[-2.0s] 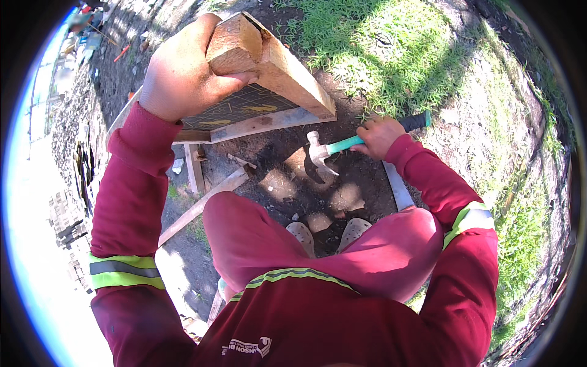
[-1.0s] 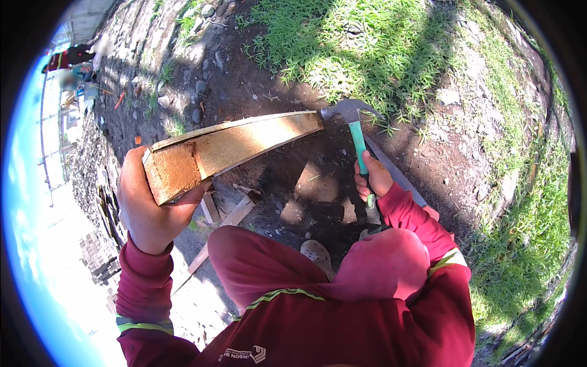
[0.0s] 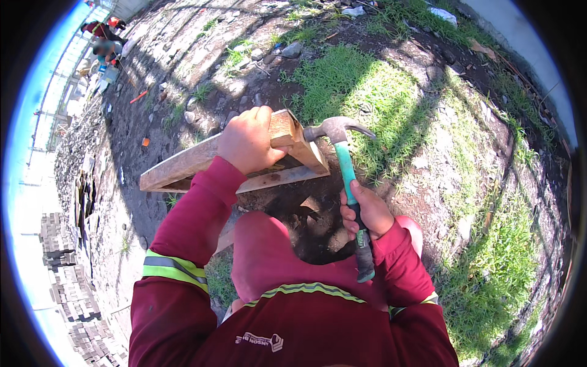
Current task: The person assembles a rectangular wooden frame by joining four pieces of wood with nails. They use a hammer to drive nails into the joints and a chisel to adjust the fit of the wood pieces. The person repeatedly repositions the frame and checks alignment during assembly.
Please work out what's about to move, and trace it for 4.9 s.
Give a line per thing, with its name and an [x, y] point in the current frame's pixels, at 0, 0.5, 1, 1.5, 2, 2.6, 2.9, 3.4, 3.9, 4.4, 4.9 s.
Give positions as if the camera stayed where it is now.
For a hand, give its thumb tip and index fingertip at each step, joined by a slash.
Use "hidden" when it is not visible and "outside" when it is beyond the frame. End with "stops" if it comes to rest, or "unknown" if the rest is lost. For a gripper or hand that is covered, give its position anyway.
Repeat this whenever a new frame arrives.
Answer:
wooden frame with black plywood panel: [252, 163] [219, 175] [221, 178] [254, 145] [248, 145] [236, 165] [231, 166] [237, 160] [220, 172] stops
claw hammer with green handle: [349, 179] [340, 98] [323, 80] [343, 56] [340, 57] [323, 83] [321, 82] [321, 87] [363, 104] [390, 168] [339, 146]
rusty nail: hidden hidden hidden hidden hidden hidden [248, 310] [193, 217] [267, 105] [268, 99] [282, 108]
left hand: [282, 148]/[269, 120] [293, 136]/[280, 97] [219, 144]/[215, 121] [228, 312]/[229, 310] [267, 317]/[266, 315] [247, 316]/[244, 317] [233, 310]/[232, 310] [218, 207]/[219, 202] [271, 98]/[279, 100] [280, 104]/[285, 101] [288, 110]/[291, 105]
right hand: [356, 176]/[346, 197] [309, 119]/[336, 119] [303, 100]/[319, 92] [323, 72]/[335, 68] [320, 70]/[324, 71] [299, 94]/[313, 91] [299, 98]/[312, 94] [301, 98]/[309, 95] [341, 118]/[349, 118] [373, 186]/[380, 186] [334, 168]/[358, 161]

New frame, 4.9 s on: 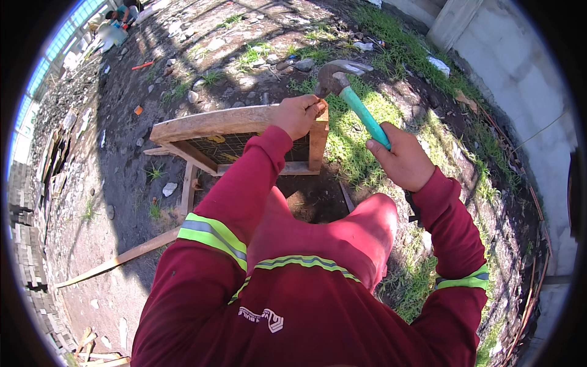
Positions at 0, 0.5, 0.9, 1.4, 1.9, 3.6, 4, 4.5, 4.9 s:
wooden frame with black plywood panel: [240, 144] [241, 143] [243, 144] [243, 145] [243, 147] [243, 145] [244, 141] [252, 146] [236, 147]
claw hammer with green handle: [371, 127] [394, 102] [393, 120] [382, 129] [454, 95] [374, 138] [368, 145] [391, 167] [358, 172]
rusty nail: [322, 99] [323, 100] [323, 102] [321, 113] [321, 113] [321, 113] hidden hidden hidden
left hand: [318, 105]/[318, 102] [325, 110]/[323, 108] [324, 114]/[324, 103] [307, 140]/[296, 113] [308, 140]/[300, 114] [308, 139]/[300, 113] [307, 140]/[297, 114] [279, 137]/[264, 103] [229, 135]/[222, 96]
right hand: [368, 138]/[379, 140] [387, 118]/[389, 132] [387, 138]/[393, 151] [379, 148]/[388, 152] [417, 113]/[417, 120] [402, 124]/[397, 138] [369, 148]/[376, 155] [388, 178]/[390, 185] [352, 185]/[353, 194]

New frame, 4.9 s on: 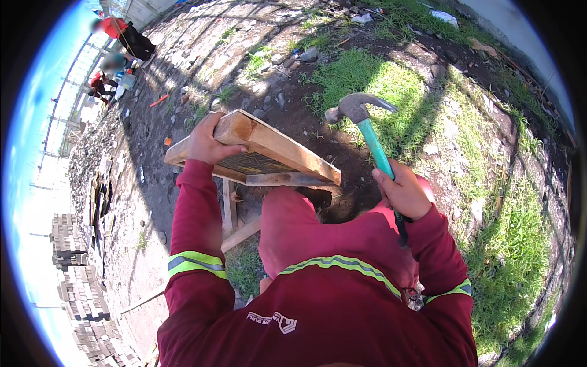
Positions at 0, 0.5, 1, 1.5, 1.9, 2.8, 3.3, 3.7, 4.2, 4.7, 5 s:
wooden frame with black plywood panel: [252, 158] [246, 158] [262, 143] [294, 123] [290, 125] [275, 171] [283, 172] [287, 174] [283, 174] [290, 171] [288, 175]
claw hammer with green handle: [378, 154] [312, 155] [373, 143] [405, 185] [408, 190] [349, 174] [352, 172] [352, 180] [367, 160] [348, 152] [347, 138]
left hand: [242, 148]/[225, 115] [240, 141]/[221, 112] [270, 116]/[252, 82] [310, 183]/[308, 153] [295, 159]/[292, 141] [282, 166]/[276, 137] [280, 169]/[284, 147] [280, 174]/[286, 148] [280, 172]/[283, 149] [288, 181]/[291, 156] [291, 189]/[295, 162]
right hand: [374, 170]/[378, 178] [309, 169]/[312, 171] [365, 145]/[366, 155] [395, 185]/[397, 194] [398, 193]/[400, 200] [338, 180]/[343, 186] [341, 181]/[346, 186] [344, 189]/[349, 193] [356, 164]/[358, 170] [343, 153]/[353, 159] [343, 148]/[354, 155]

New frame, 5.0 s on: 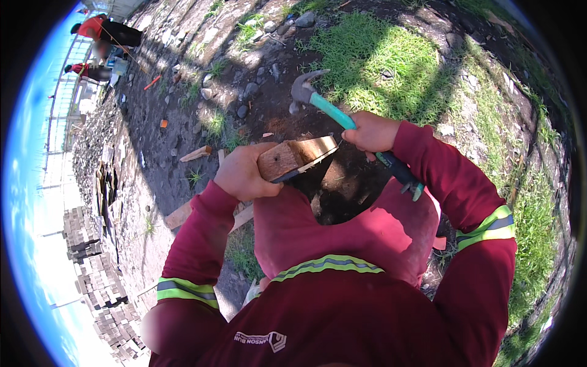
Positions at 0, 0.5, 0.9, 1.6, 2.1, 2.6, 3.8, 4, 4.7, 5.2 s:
wooden frame with black plywood panel: [275, 170] [272, 184] [262, 185] [218, 175] [244, 167] [264, 140] [238, 170] [235, 165] [231, 168] [221, 179]
claw hammer with green handle: [347, 122] [352, 80] [342, 113] [320, 94] [333, 73] [338, 52] [312, 96] [303, 97] [365, 131] [342, 135]
rusty nail: hidden hidden hidden hidden hidden hidden [234, 255] [229, 186] [258, 127] [259, 124]
left hand: [280, 187]/[284, 153] [282, 203]/[287, 168] [285, 201]/[291, 170] [293, 152]/[291, 134] [207, 181]/[188, 163] [270, 298]/[274, 299] [233, 255]/[235, 245] [238, 180]/[238, 163] [260, 121]/[265, 117] [274, 123]/[276, 117]
right hand: [341, 134]/[355, 142] [337, 87]/[351, 102] [328, 144]/[348, 132] [303, 108]/[322, 104] [316, 78]/[328, 82] [321, 60]/[338, 56] [294, 107]/[314, 108] [286, 109]/[308, 110] [354, 157]/[359, 150] [339, 176]/[349, 165]

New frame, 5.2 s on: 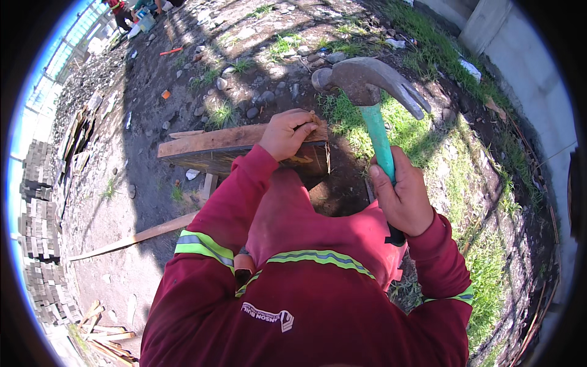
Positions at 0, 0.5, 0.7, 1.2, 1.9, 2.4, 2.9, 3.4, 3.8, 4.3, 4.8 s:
wooden frame with black plywood panel: [243, 154] [248, 154] [248, 155] [257, 151] [262, 151] [251, 151] stops
claw hammer with green handle: [381, 145] [373, 147] [443, 115] [389, 177] [398, 140] [467, 85] hidden hidden [473, 91] [446, 120] [408, 155]
left hand: [311, 125]/[314, 122] [318, 128]/[321, 122] [320, 128]/[320, 123] [300, 146]/[303, 117] [297, 149]/[302, 135] [307, 148]/[307, 138] [308, 147]/[307, 138] [307, 148]/[308, 139] [309, 149]/[309, 139] [310, 149]/[309, 139] [308, 147]/[309, 133]
right hand: [371, 171]/[376, 167] [375, 166]/[386, 162] [393, 148]/[398, 141] [380, 178]/[380, 184] [386, 156]/[388, 161] [434, 122]/[434, 120] unknown

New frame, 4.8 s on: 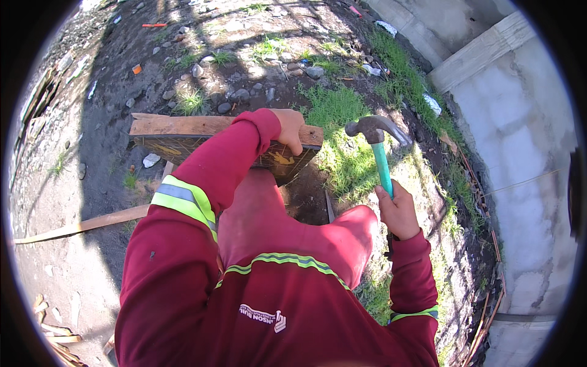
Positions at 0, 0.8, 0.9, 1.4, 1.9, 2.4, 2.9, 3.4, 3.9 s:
wooden frame with black plywood panel: [225, 145] [250, 117] [259, 95] [283, 130] [280, 141] stops
claw hammer with green handle: [384, 174] [370, 261] [374, 254] [388, 201] [368, 189] [364, 186] hidden hidden hidden
weathered wooden stick: [110, 331] [110, 331] [110, 331] [110, 331] [110, 331] [110, 331] [110, 331] [130, 359] [119, 334]
left hand: [293, 153]/[293, 139] [239, 91]/[239, 81] [263, 61]/[261, 48] [287, 168]/[286, 145] [243, 177]/[236, 163] [148, 296]/[139, 297] [201, 312]/[183, 316] [147, 283]/[143, 285] [164, 278]/[162, 279]
right hand: [377, 193]/[379, 198] [362, 265]/[362, 272] [366, 257]/[366, 264] [383, 211]/[385, 211] [364, 193]/[367, 194] [366, 193]/[368, 190] [336, 186]/[338, 175] [290, 149]/[291, 141] [312, 156]/[313, 153]

